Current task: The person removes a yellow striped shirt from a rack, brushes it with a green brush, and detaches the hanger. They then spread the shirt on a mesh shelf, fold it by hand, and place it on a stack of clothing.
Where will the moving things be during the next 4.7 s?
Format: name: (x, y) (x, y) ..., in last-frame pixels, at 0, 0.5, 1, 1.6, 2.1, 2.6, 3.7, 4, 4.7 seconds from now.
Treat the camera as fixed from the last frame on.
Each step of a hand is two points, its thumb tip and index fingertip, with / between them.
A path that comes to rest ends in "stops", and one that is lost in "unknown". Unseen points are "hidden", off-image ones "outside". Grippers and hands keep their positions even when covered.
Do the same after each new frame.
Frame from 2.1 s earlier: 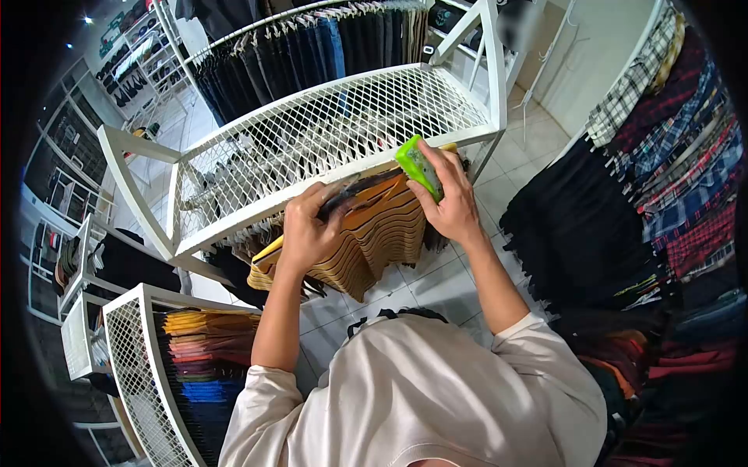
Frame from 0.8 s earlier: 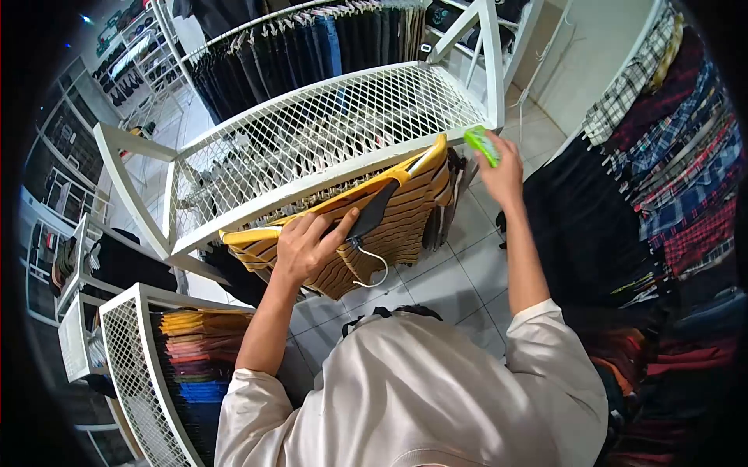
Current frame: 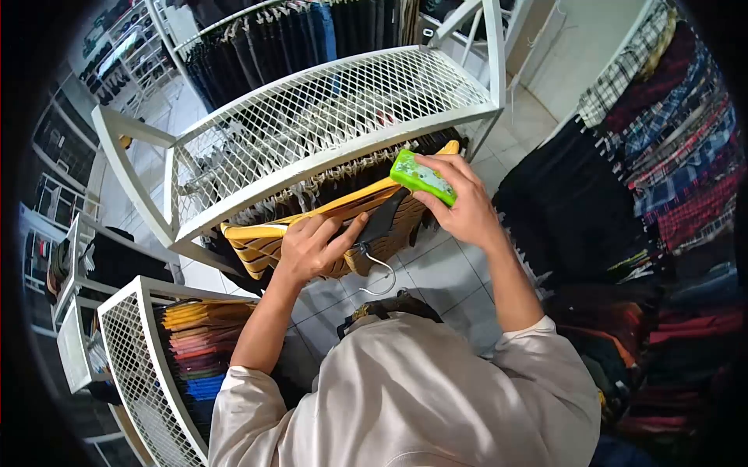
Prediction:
yellow striped T-shirt: (351, 239) (415, 252) (492, 247) (510, 239) (489, 232) (478, 229) (466, 234) (470, 234) (477, 229)
black clothes hanger: (369, 226) (417, 213) (492, 165) (513, 155) (474, 176) (444, 180) (431, 185) (435, 185) (459, 225)
green brush: (422, 177) (497, 188) (542, 219) (556, 180) (558, 154) (544, 158) (539, 164) (532, 155) (540, 151)
left hand: (339, 239)/(365, 214) (409, 221)/(414, 203) (509, 181)/(477, 159) (525, 177)/(515, 169) (467, 172)/(468, 188) (433, 177)/(439, 198) (418, 185)/(424, 206) (422, 187)/(427, 207) (446, 245)/(464, 207)
right hand: (420, 195)/(421, 159) (494, 197)/(487, 168) (516, 244)/(516, 218) (550, 186)/(552, 165) (546, 155)/(565, 146) (530, 159)/(550, 146) (521, 167)/(544, 146) (516, 160)/(536, 139) (532, 153)/(543, 132)

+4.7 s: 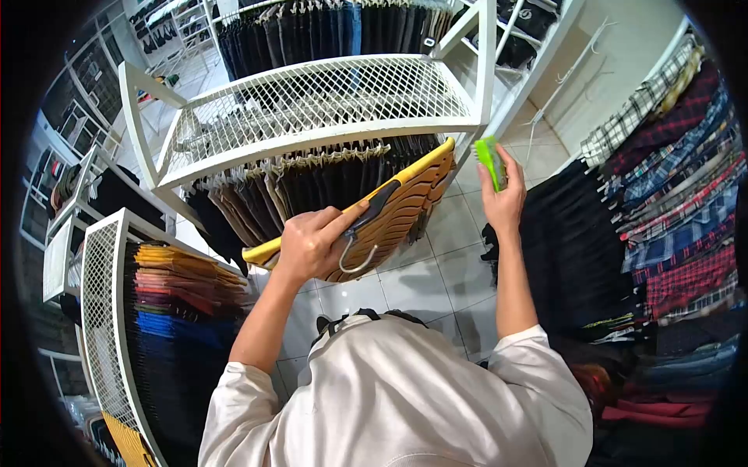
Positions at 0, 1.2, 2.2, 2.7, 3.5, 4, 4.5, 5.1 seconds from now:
yellow striped T-shirt: (380, 228) (351, 223) (348, 220) (335, 221) (276, 286) (221, 322) (285, 249) (271, 97)
black clothes hanger: (360, 218) (369, 219) (344, 169) (330, 165) (200, 219) (168, 225) (231, 156) (272, 13)
green brush: (490, 163) (416, 179) (442, 106) (432, 95) (436, 99) stops
left hand: (346, 236)/(364, 199) (341, 229)/(372, 208) (342, 179)/(341, 172) (343, 176)/(329, 179) (236, 227)/(215, 231) (168, 259)/(154, 250) (207, 215)/(188, 219) (199, 68)/(182, 81)
right hand: (484, 166)/(501, 145) (415, 194)/(418, 155) (436, 111)/(448, 100) (403, 112)/(409, 96) (248, 262)/(244, 251) (240, 204)/(227, 184) (314, 151)/(319, 142) (349, 24)/(358, 26)

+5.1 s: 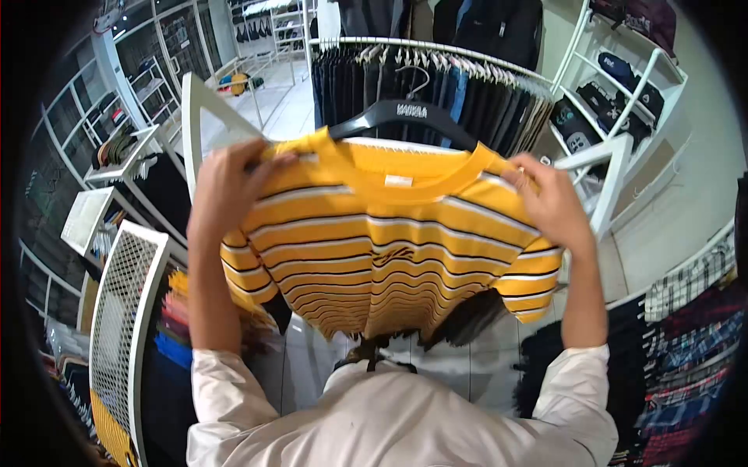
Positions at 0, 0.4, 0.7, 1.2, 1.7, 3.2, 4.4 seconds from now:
yellow striped T-shirt: (386, 257) (383, 209) (384, 214) (382, 216) (386, 210) (388, 205) (387, 219)
black clothes hanger: (409, 113) (401, 101) (406, 122) (406, 132) (407, 145) hidden hidden
left hand: (286, 160)/(259, 165) (347, 103)/(334, 114) (358, 126)/(346, 134) (353, 123)/(350, 129) (354, 117)/(353, 125) (351, 112)/(349, 118) (374, 223)/(363, 213)
right hand: (506, 176)/(510, 174) (446, 119)/(451, 124) (419, 123)/(423, 124) (408, 123)/(413, 118) (404, 138)/(398, 123) (391, 129)/(387, 137) (477, 171)/(482, 174)

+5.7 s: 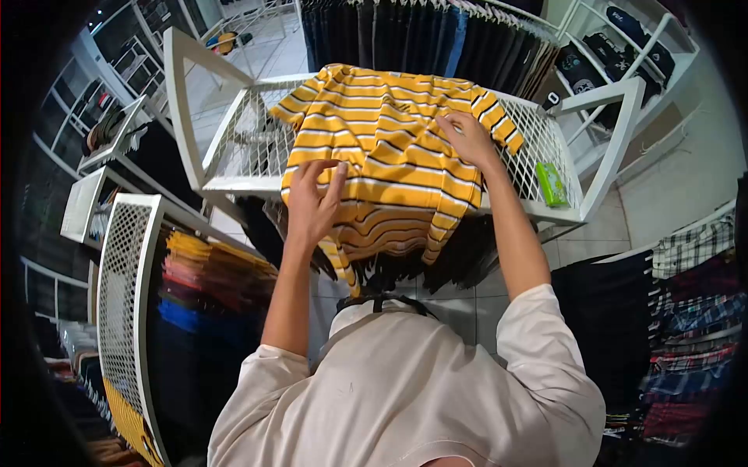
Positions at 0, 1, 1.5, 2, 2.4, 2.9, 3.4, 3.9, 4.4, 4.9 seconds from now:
yellow striped T-shirt: (386, 163) (384, 173) (387, 169) (380, 145) (390, 141) stops
black clothes hanger: hidden hidden hidden (343, 210) (352, 208) (396, 233) (330, 261) (224, 302) (179, 256) (181, 246)
left hand: (346, 171)/(337, 175) (286, 261)/(306, 268) (306, 255)/(295, 236) (309, 153)/(311, 130) (314, 201)/(324, 190) (334, 229)/(328, 208) (332, 280)/(330, 272) (220, 305)/(219, 296) (228, 278)/(219, 265) (219, 269)/(218, 259)
right hand: (437, 121)/(443, 127) (437, 265)/(431, 254) (430, 237)/(457, 206) (404, 140)/(424, 125) (343, 220)/(362, 223) (416, 334)/(417, 293) (381, 340)/(380, 310) (327, 291)/(318, 287) (257, 278)/(251, 267) (238, 270)/(237, 259)

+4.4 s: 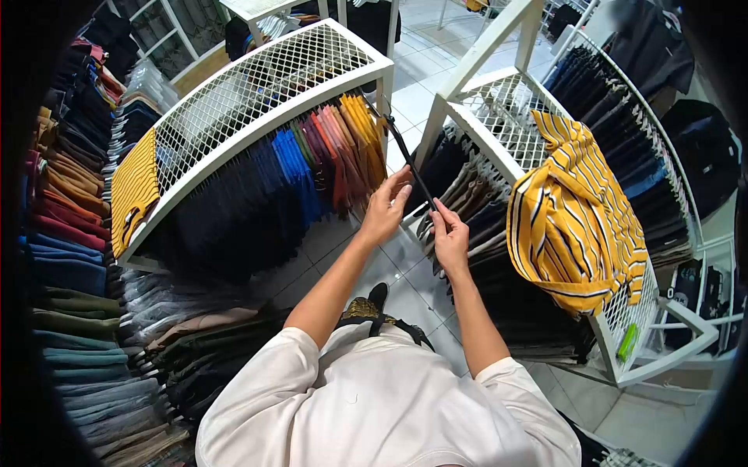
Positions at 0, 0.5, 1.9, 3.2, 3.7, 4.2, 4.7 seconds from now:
black clothes hanger: (392, 126) (378, 117) (371, 102) (372, 107) hidden hidden hidden
left hand: (408, 187)/(408, 168) (390, 167)/(393, 158) (371, 114)/(375, 111) (375, 130)/(376, 123) (421, 175)/(426, 168) (543, 198)/(542, 174) (507, 173)/(510, 189)
right hand: (433, 212)/(432, 199) (405, 185)/(408, 175) (381, 113)/(381, 110) (379, 117)/(381, 117) (443, 179)/(444, 170) (586, 293)/(595, 293) (601, 348)/(598, 336)

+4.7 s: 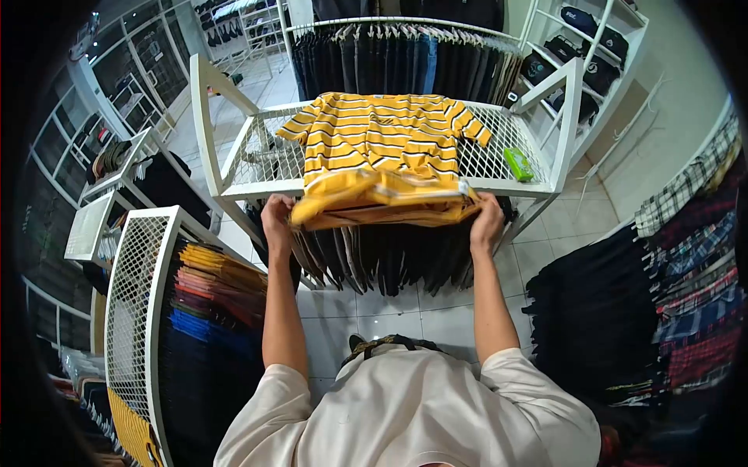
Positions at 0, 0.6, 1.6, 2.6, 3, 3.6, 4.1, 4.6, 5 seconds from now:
yellow striped T-shirt: (383, 161) (377, 169) (383, 192) (374, 202) (388, 206) (358, 219) (330, 209) (348, 230) (402, 219)
left hand: (273, 198)/(287, 203) (297, 209)/(298, 219) (320, 113)/(313, 109) (248, 142)/(238, 140) (269, 190)/(249, 184) (315, 127)/(329, 112) (280, 159)/(331, 117) (259, 159)/(302, 128) (398, 172)/(374, 163)
right hand: (486, 198)/(476, 194) (468, 193)/(471, 196) (431, 108)/(433, 106) (500, 105)/(498, 98) (540, 101)/(536, 94) (527, 307)/(512, 295) (408, 174)/(401, 157) (423, 171)/(409, 160) (458, 167)/(449, 161)

